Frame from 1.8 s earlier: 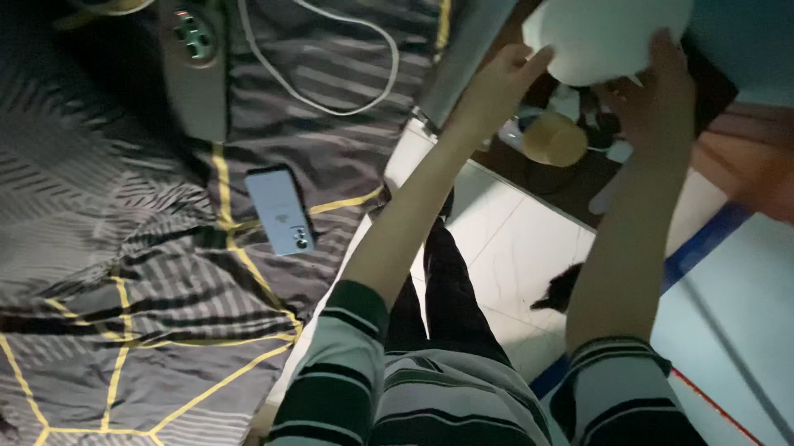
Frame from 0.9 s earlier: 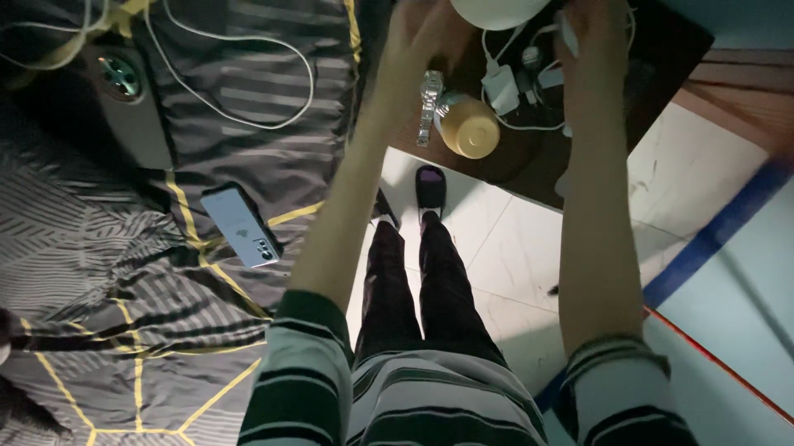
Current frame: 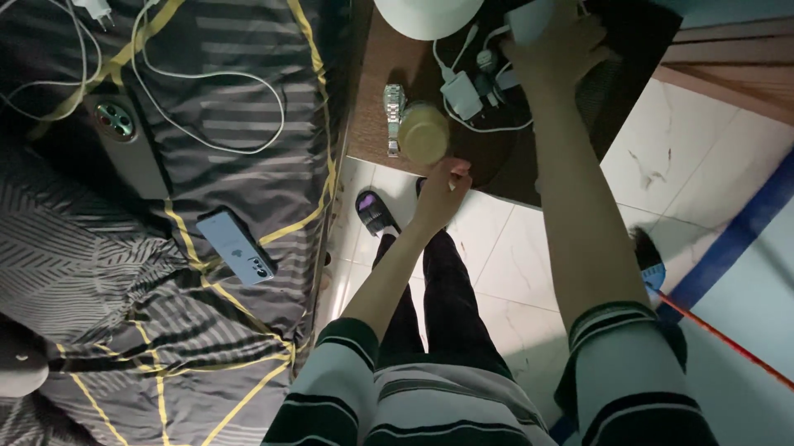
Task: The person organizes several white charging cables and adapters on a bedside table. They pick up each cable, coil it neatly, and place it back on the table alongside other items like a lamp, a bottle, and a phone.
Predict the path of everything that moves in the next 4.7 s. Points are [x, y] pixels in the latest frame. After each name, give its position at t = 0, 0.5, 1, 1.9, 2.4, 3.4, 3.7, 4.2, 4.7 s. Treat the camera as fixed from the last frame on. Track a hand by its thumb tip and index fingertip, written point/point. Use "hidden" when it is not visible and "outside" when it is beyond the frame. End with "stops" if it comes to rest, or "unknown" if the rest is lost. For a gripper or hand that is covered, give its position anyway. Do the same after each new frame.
large white adapter with dark cable: [533, 21] [555, 28] [673, 54] hidden hidden hidden hidden hidden hidden
left hand: [467, 176]/[468, 166] [461, 179]/[455, 158] [465, 178]/[457, 161] outside unknown
right hand: [500, 43]/outside [520, 42]/outside [654, 82]/[674, 23] unknown

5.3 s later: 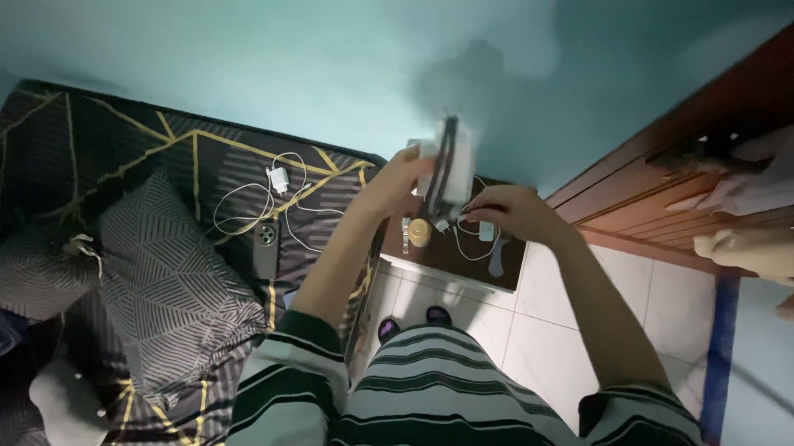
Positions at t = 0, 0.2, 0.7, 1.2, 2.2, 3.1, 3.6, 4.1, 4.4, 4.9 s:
large white adapter with dark cable: [448, 167] [452, 203] [438, 177] [401, 139] [424, 199] [416, 214] [428, 228] [443, 226] [446, 229] [457, 234]
left hand: [447, 164]/[450, 148] [445, 201]/[457, 190] [448, 187]/[431, 168] [397, 131]/[397, 131] [420, 206]/[422, 186] [404, 193]/[421, 192] [414, 213]/[434, 223] [435, 205]/[445, 221] [434, 216]/[442, 229] [459, 225]/[454, 230]
right hand: [469, 215]/[471, 209] [487, 195]/[491, 189] [479, 159]/[478, 151] [464, 215]/[451, 209] [479, 182]/[478, 163] [441, 199]/[429, 193] [450, 209]/[450, 221] [453, 238]/[456, 214] [457, 239]/[458, 220] [468, 248]/[469, 241]

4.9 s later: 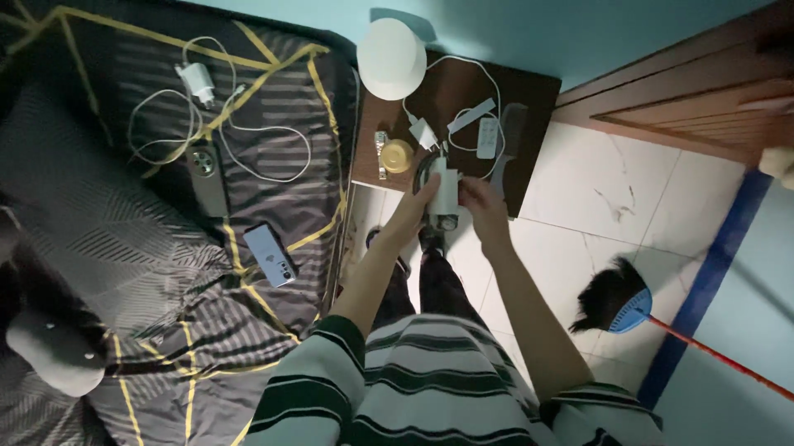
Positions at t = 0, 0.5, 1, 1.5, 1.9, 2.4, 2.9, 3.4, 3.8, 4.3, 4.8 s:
large white adapter with dark cable: [442, 192] [407, 127] [424, 114] [468, 109] [449, 95] [452, 82] [439, 78] [437, 87] stops
white charger with white cable: [423, 133] [432, 136] [449, 124] [534, 150] [529, 145] [523, 145] [521, 142] [514, 127] [490, 130] [525, 109] [473, 38]
left hand: [446, 169]/[441, 164] [405, 110]/[400, 101] [428, 97]/[422, 88] [471, 97]/[459, 92] [454, 80]/[436, 80] [437, 77]/[433, 65] [452, 92]/[418, 61] [501, 126]/[503, 109] [498, 122]/[495, 118] [524, 103]/[530, 74] [463, 9]/outside
right hand: [460, 189]/[461, 175] [427, 140]/[432, 122] [434, 126]/[444, 117] [527, 147]/[531, 142] [521, 149]/[523, 138] [515, 150]/[518, 138] [515, 147]/[515, 140] [495, 129]/[525, 124] [493, 155]/[499, 133] [578, 62]/[571, 20] [520, 173]/[518, 155]

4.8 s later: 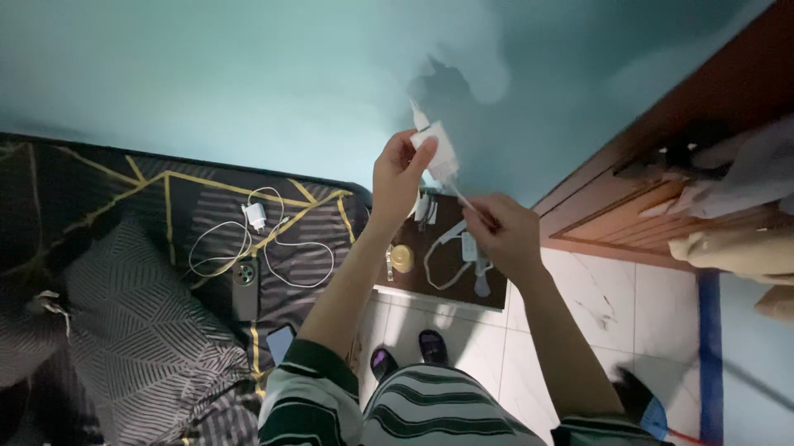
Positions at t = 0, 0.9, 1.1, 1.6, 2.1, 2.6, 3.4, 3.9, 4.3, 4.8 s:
white charger with white cable: [435, 151] [469, 207] [460, 177] [449, 215] [469, 218] [433, 176] [454, 254] [435, 187] [422, 219] [442, 258]
left hand: [430, 141]/[427, 140] [469, 210]/[476, 185] [461, 173]/[463, 159] [454, 206]/[454, 195] [471, 220]/[476, 204] [438, 167]/[429, 164] [454, 250]/[463, 230] [434, 186]/[427, 173] [423, 215]/[424, 195] [435, 254]/[446, 231]
right hand: [466, 209]/[464, 201] [495, 170]/[488, 163] [485, 193]/[475, 195] [484, 224]/[483, 222] [494, 178]/[488, 185] [453, 237]/[450, 223] [481, 184]/[483, 189] [448, 241]/[440, 241] [483, 229]/[474, 221] [469, 195]/[469, 197]

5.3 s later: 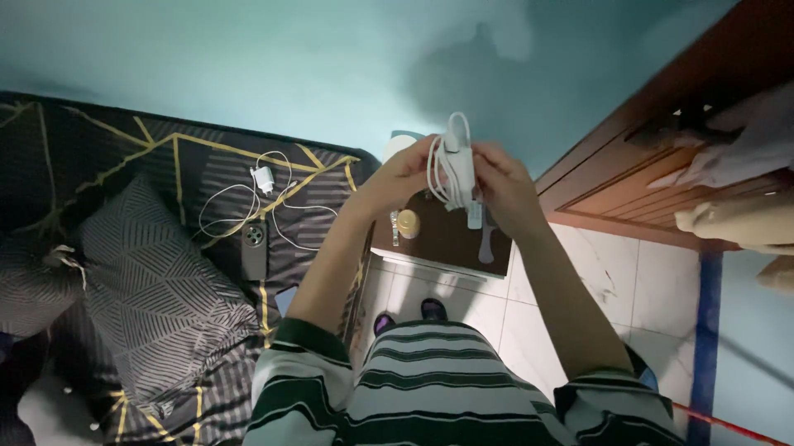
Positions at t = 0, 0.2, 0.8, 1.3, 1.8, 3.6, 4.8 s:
white charger with white cable: [453, 171] [446, 171] [431, 145] [434, 158] [426, 150] [441, 211] [454, 180]
left hand: [449, 174]/[465, 147] [445, 175]/[456, 147] [435, 153]/[429, 134] [426, 155]/[426, 140] [428, 156]/[426, 143] [426, 238]/[439, 229] [451, 187]/[450, 188]
right hand: [476, 152]/[461, 150] [456, 174]/[451, 149] [441, 172]/[450, 139] [456, 179]/[462, 175] [439, 167]/[452, 172] [438, 228]/[442, 212] [458, 184]/[469, 185]

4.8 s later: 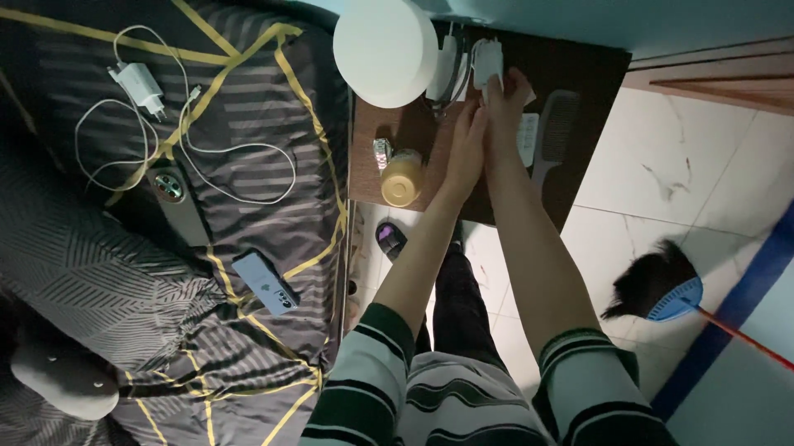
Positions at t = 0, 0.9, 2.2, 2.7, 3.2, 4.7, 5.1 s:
white charger with white cable: [486, 63] [478, 79] stops
white charger with white cable: [138, 85] [138, 85] [150, 120] [193, 144] [176, 150] [95, 297] [76, 303]
left hand: [483, 110]/[481, 97] [399, 197]/[432, 194] [238, 227]/[249, 224] [260, 253]/[274, 251] [200, 249]/[205, 242] [49, 330]/[71, 311] [2, 360]/[42, 331]
right hand: [495, 75]/[515, 68] [445, 126]/[453, 107] [254, 284]/[256, 283] [193, 157]/[195, 117] [157, 180]/[163, 153] [46, 353]/[33, 347] [100, 363]/[108, 356]

